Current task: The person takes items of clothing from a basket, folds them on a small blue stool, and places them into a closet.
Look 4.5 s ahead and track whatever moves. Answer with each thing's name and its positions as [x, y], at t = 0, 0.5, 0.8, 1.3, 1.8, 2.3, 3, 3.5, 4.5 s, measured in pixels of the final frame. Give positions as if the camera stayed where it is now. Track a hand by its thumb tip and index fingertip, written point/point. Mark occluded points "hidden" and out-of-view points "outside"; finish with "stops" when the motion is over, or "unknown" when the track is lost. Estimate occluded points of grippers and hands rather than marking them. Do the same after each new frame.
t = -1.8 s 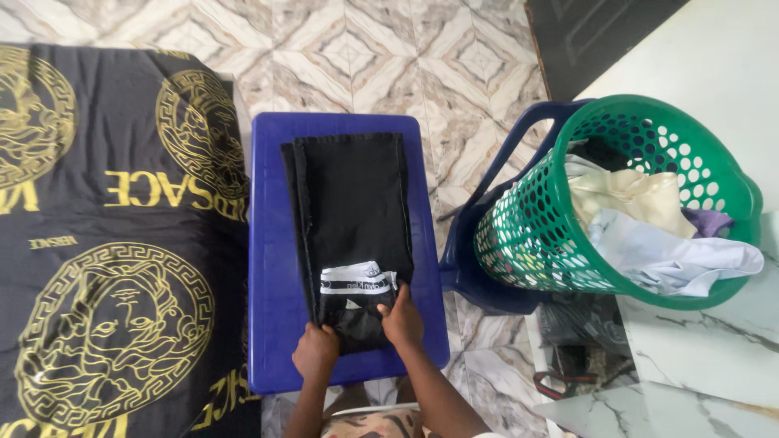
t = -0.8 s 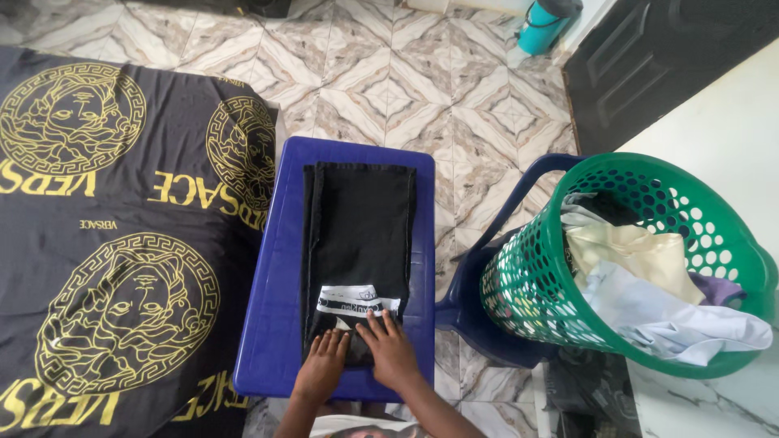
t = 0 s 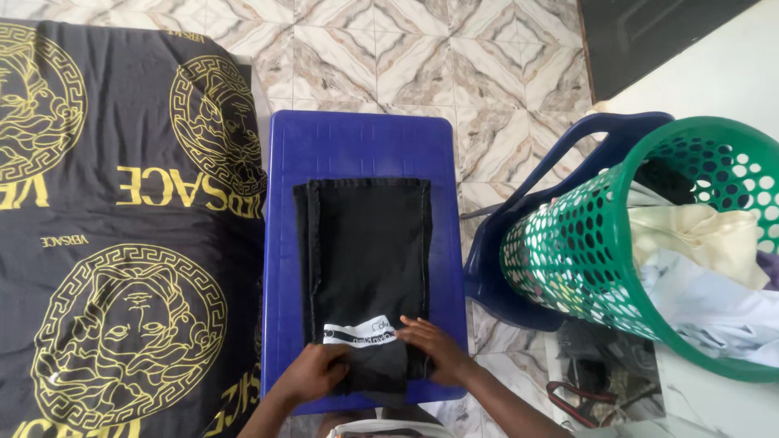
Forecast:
black trousers: [364, 282] [355, 267] [353, 276] [345, 278] [351, 282] [352, 281] [344, 303] stops
left hand: [346, 370]/[354, 353] [326, 336]/[322, 313] [322, 315]/[301, 310] [312, 296]/[300, 312] [308, 302]/[300, 300] [322, 392]/[342, 330] [285, 346]/[299, 322] [296, 289]/[283, 293] [291, 286]/[263, 283]
right hand: [412, 376]/[396, 339] [395, 316]/[394, 303] [398, 309]/[407, 304] [362, 283]/[371, 269] [373, 300]/[382, 274] [381, 370]/[373, 317] [405, 324]/[393, 314] [384, 285]/[405, 261] [388, 272]/[416, 259]

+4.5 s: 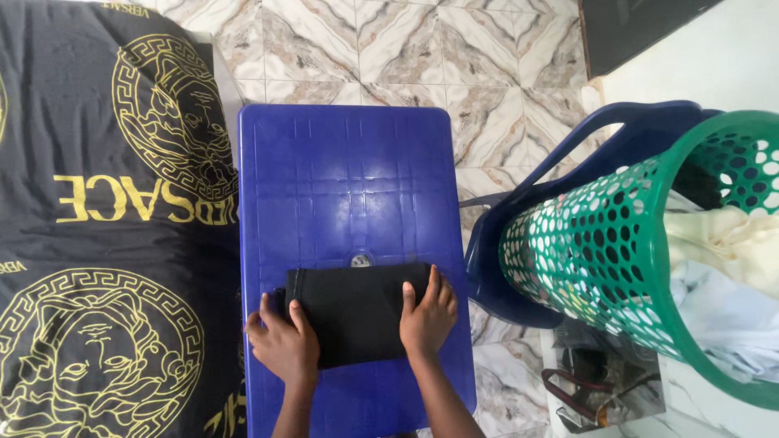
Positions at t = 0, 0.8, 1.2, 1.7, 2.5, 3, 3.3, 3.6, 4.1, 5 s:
black trousers: [357, 314] [359, 329] [391, 352] [489, 407] outside outside outside outside outside outside
left hand: [294, 302]/[262, 299] [295, 329]/[288, 325] [340, 366]/[334, 361] outside/[505, 427] outside outside outside outside outside outside
right hand: [405, 283]/[436, 267] [439, 322]/[429, 311] [517, 400]/[487, 381] outside outside outside outside outside outside outside

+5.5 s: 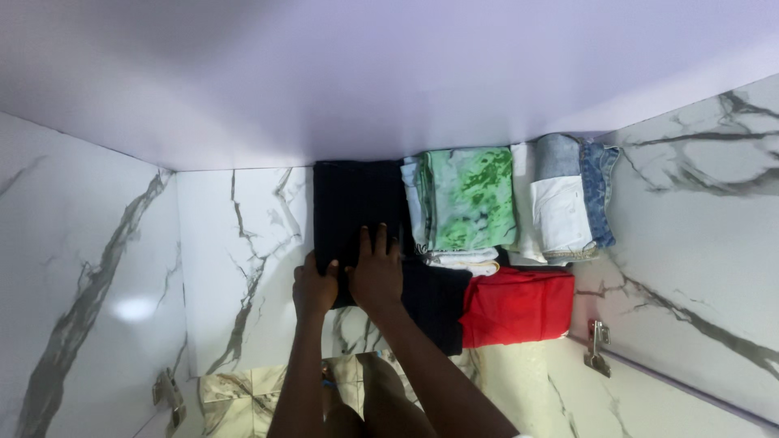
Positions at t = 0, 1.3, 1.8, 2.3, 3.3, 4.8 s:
black trousers: [358, 229] [349, 227] [368, 243] [368, 243] hidden hidden
left hand: [335, 262]/[313, 251] [367, 269]/[360, 238] [349, 338]/[340, 304] outside outside outside
right hand: [347, 269]/[367, 225] [367, 287]/[379, 259] [352, 333]/[357, 297] outside outside outside

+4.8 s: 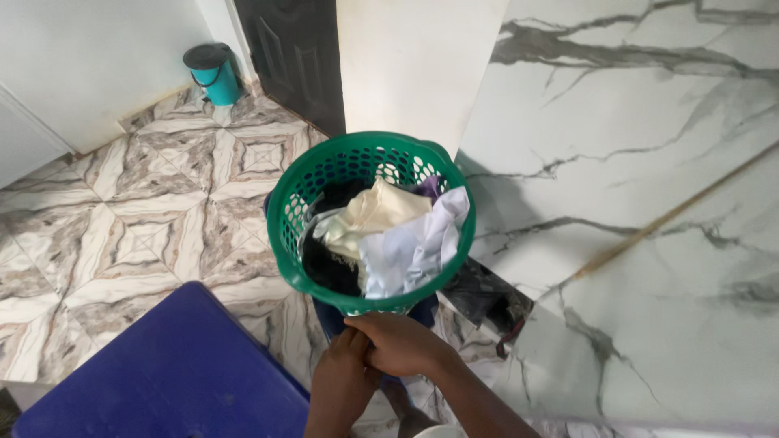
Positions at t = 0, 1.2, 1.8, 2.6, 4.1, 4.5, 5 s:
light blue denim shorts: hidden [333, 226] [328, 234] [308, 217] [254, 381] outside outside
left hand: [369, 368]/[367, 333] [315, 220]/[296, 213] [314, 235]/[306, 243] [313, 219]/[285, 213] [192, 408]/[192, 397] outside outside
right hand: [370, 352]/[346, 319] [350, 257]/[341, 246] [335, 252]/[337, 245] [326, 251]/[327, 214] [327, 351]/[283, 300] outside [328, 392]/[335, 376]

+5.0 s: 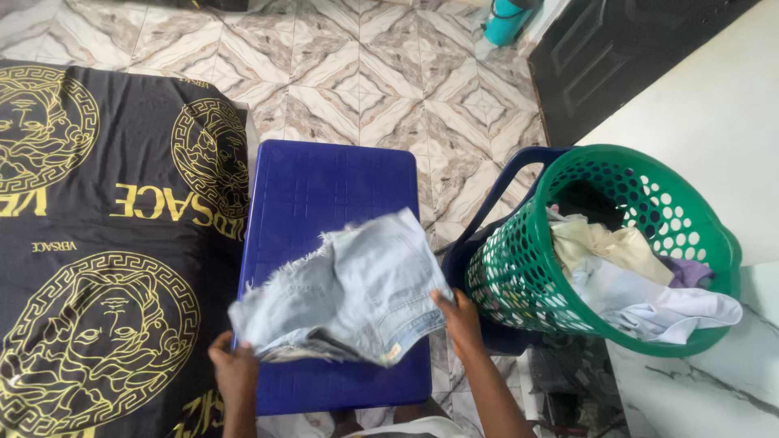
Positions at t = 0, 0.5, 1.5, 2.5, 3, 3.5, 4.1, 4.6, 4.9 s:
light blue denim shorts: [344, 296] [358, 307] [342, 315] [324, 324] [323, 295] [332, 292] [321, 300] [314, 295] [309, 289]
left hand: [251, 333]/[216, 337] [308, 347]/[314, 358] [336, 354]/[319, 361] [364, 371]/[353, 336] [321, 347]/[334, 330] [331, 348]/[333, 325] [299, 334]/[306, 325] [284, 314]/[277, 314] [301, 305]/[291, 277]
right hand: [430, 298]/[433, 293] [441, 324]/[444, 302] [348, 394]/[339, 358] [388, 298]/[398, 289] [329, 356]/[344, 314] [363, 345]/[350, 322] [361, 299]/[355, 269] [339, 258]/[351, 262] [322, 269]/[331, 247]

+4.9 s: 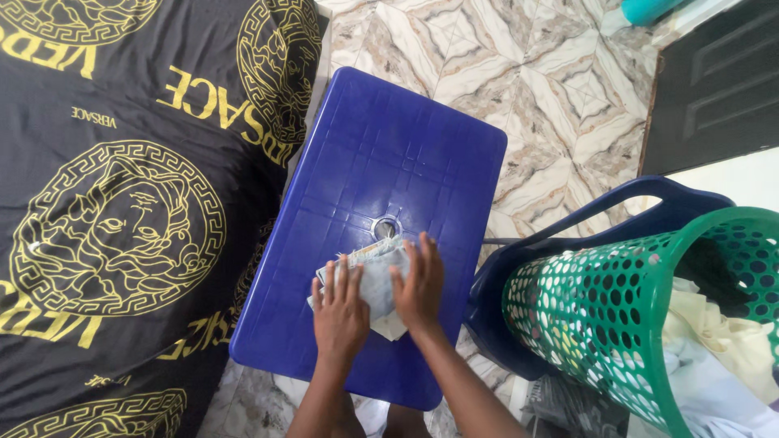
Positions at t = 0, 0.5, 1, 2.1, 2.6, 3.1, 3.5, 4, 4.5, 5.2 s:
light blue denim shorts: [372, 285] [380, 285] [381, 292] [383, 376] outside outside outside outside outside outside
left hand: [358, 299]/[355, 264] [355, 288]/[334, 265] [357, 295]/[335, 282] [343, 315]/[341, 310] [413, 427]/[417, 424] outside outside outside outside outside
right hand: [392, 266]/[410, 243] [403, 273]/[439, 251] [377, 321]/[387, 309] [394, 423]/[404, 359] outside outside outside outside outside outside

